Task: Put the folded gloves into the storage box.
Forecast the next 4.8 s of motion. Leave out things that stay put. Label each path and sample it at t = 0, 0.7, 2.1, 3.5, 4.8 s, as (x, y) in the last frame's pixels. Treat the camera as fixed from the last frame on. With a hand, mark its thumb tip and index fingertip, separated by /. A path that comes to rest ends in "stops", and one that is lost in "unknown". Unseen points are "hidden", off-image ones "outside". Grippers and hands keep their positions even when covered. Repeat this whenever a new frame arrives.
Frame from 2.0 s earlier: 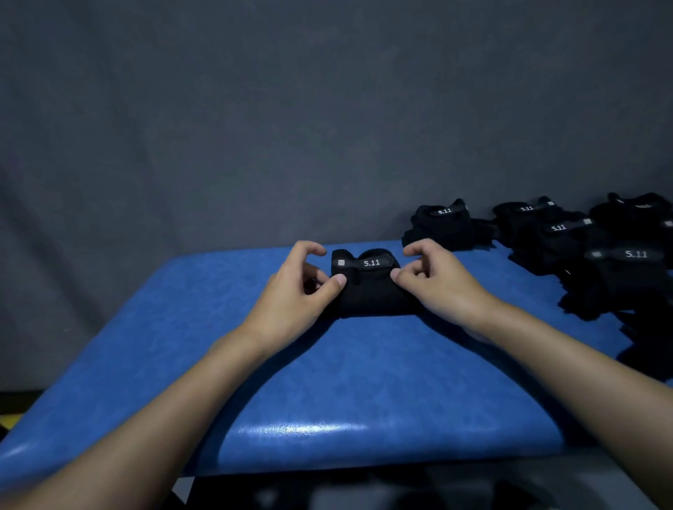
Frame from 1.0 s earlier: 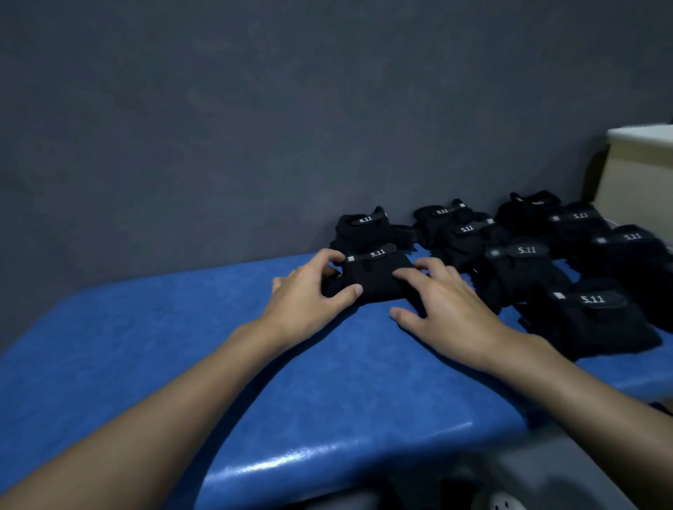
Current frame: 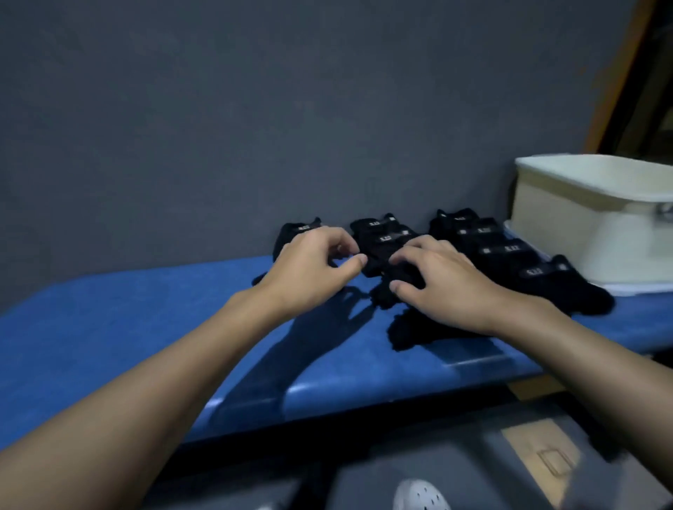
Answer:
folded black 5.11 gloves: (557, 285) (515, 297) (562, 132) (532, 227) (544, 218)
left hand: (364, 255)/(358, 258) (527, 276)/(513, 269) (588, 95)/(555, 83) (561, 167)/(542, 167) (556, 163)/(552, 164)
right hand: (386, 283)/(386, 258) (535, 276)/(544, 270) (621, 110)/(598, 119) (551, 227)/(541, 218) (567, 201)/(546, 177)

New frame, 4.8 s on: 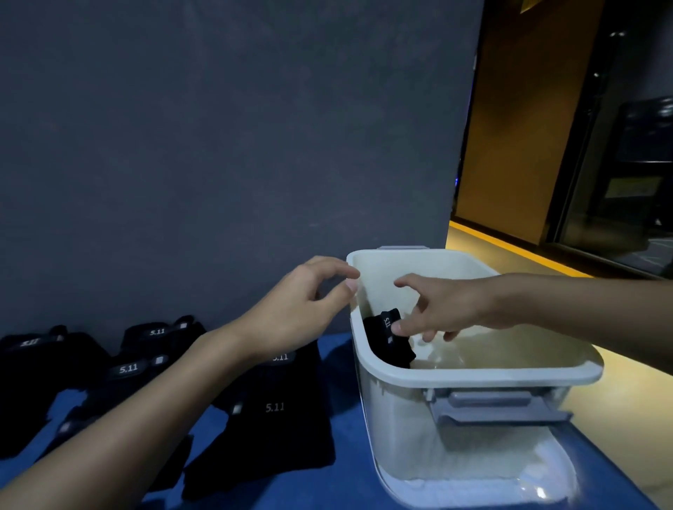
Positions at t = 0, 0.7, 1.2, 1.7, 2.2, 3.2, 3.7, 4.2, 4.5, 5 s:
folded black 5.11 gloves: (387, 339) hidden hidden hidden hidden (413, 347) stops
folded black 5.11 gloves: (127, 487) (127, 487) (156, 488) (152, 497) (237, 326) (436, 289) (428, 336) (423, 351) stops
left hand: (355, 280)/(363, 276) (106, 424)/(127, 402) outside/(47, 501) outside/(31, 495) (146, 354)/(177, 262) (447, 260)/(444, 236) (436, 306)/(445, 294) (437, 322)/(439, 300) (435, 324)/(437, 291) (428, 312)/(432, 284)
right hand: (388, 330)/(387, 283) (152, 425)/(159, 418) outside/(96, 492) outside (155, 384)/(181, 294) (472, 272)/(485, 231) (486, 299)/(487, 259) stops

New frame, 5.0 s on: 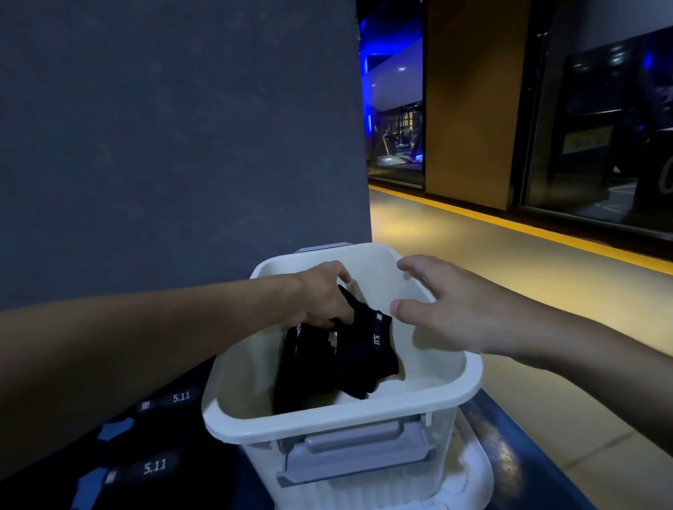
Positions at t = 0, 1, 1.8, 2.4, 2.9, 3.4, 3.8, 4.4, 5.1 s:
folded black 5.11 gloves: (365, 348) (365, 353) (370, 355) (373, 356) (372, 353) (323, 351) stops
folded black 5.11 gloves: (158, 482) (158, 482) (158, 482) (158, 482) (158, 482) (158, 482) (158, 482) (149, 504) outside
left hand: (348, 316)/(353, 283) (364, 344)/(363, 315) (358, 356)/(356, 322) (360, 376)/(355, 348) (359, 383)/(347, 346) (337, 316)/(342, 277) (138, 382)/(166, 341) outside/(113, 481) outside/(142, 476)
right hand: (388, 296)/(393, 251) (387, 304)/(393, 261) (391, 302)/(394, 260) (390, 305)/(391, 268) (399, 327)/(398, 262) (380, 298)/(375, 251) (156, 377)/(175, 301) (132, 496)/(147, 438) outside/(162, 468)

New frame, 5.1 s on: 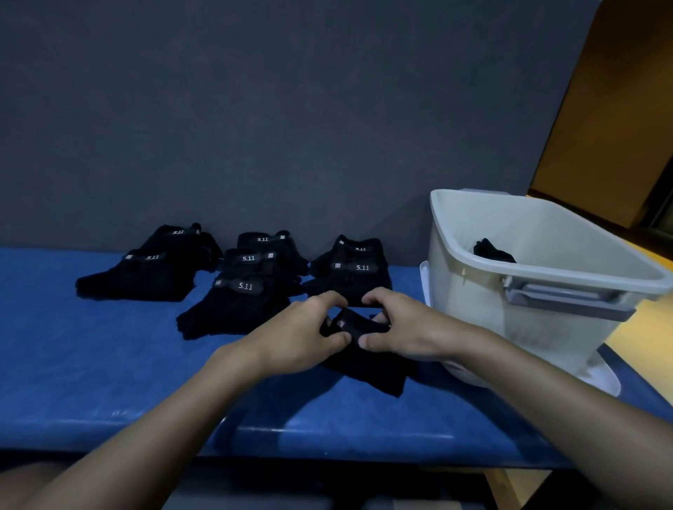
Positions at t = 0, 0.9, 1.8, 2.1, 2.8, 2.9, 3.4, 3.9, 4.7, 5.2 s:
folded black 5.11 gloves: (366, 352) (386, 190) (494, 239) (471, 260) (467, 273) (468, 274) (469, 273) (475, 272) stops
folded black 5.11 gloves: (236, 306) (236, 306) (236, 306) (236, 306) (236, 306) (236, 306) (236, 306) (236, 306) (236, 306) (248, 315)
left hand: (353, 332)/(352, 298) (374, 143)/(352, 97) (455, 211)/(455, 202) (458, 214)/(449, 214) (455, 212)/(452, 214) (455, 212)/(452, 214) (454, 212)/(453, 213) (449, 208)/(452, 204) (223, 266)/(226, 255) (232, 294)/(224, 294)
right hand: (353, 339)/(357, 302) (394, 186)/(406, 140) (506, 224)/(499, 211) (481, 260)/(473, 247) (468, 292)/(458, 280) (467, 290)/(449, 261) (463, 284)/(443, 255) (467, 249)/(453, 225) (275, 270)/(275, 258) (251, 295)/(268, 290)

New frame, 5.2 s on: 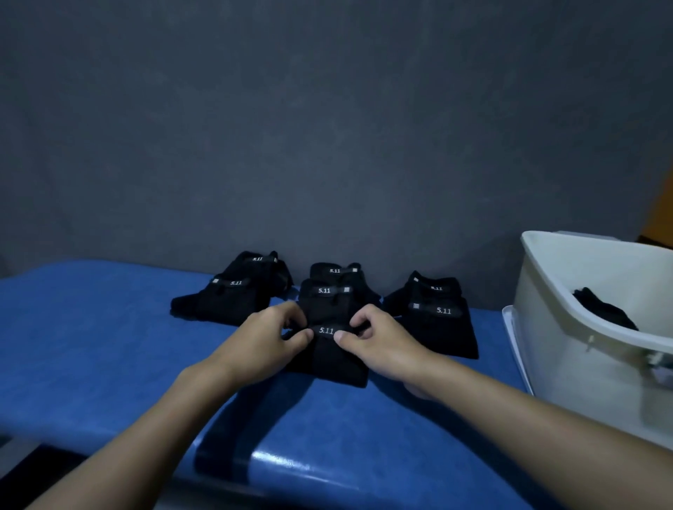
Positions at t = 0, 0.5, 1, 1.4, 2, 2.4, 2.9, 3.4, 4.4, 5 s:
folded black 5.11 gloves: (328, 352) (331, 364) (342, 378) (361, 370) (525, 228) outside outside outside outside outside
left hand: (312, 328)/(305, 328) (316, 332)/(305, 317) (330, 347)/(314, 331) (348, 342)/(338, 311) (521, 204)/(523, 158) outside outside outside (672, 365)/outside (659, 373)/outside
right hand: (332, 332)/(346, 326) (346, 356)/(354, 333) (354, 369)/(358, 349) (374, 369)/(380, 340) (514, 226)/(505, 206) outside outside outside outside outside

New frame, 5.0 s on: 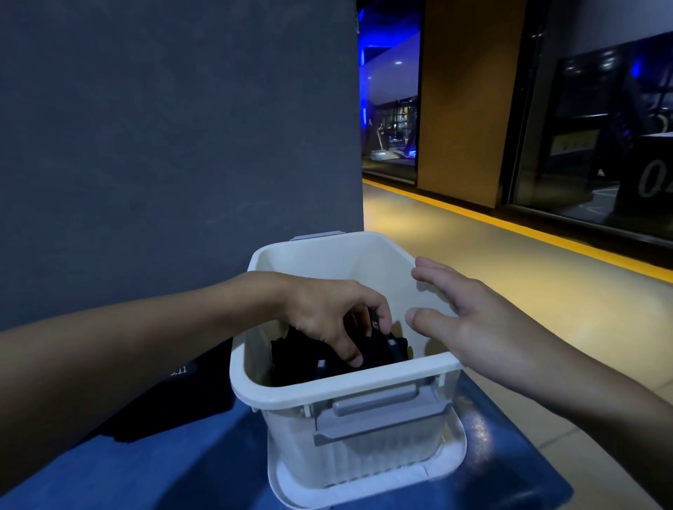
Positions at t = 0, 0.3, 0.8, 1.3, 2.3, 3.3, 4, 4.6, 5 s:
folded black 5.11 gloves: (376, 347) (373, 346) (334, 355) hidden hidden hidden hidden hidden hidden
folded black 5.11 gloves: (177, 403) (177, 403) (177, 403) (177, 403) (180, 439) (25, 399) (234, 250) (302, 290) (306, 306)
left hand: (363, 364)/(387, 333) (364, 344)/(386, 312) (278, 283)/(285, 276) (69, 424)/(71, 429) (135, 422)/(140, 411) outside (204, 195)/(169, 156) (252, 288)/(257, 275) (254, 289)/(260, 273)
right hand: (401, 307)/(402, 256) (402, 302)/(403, 256) (321, 270)/(323, 238) (56, 441)/(53, 419) (163, 423)/(178, 400) outside (231, 248)/(226, 173) (302, 280)/(294, 258) (297, 303)/(300, 280)

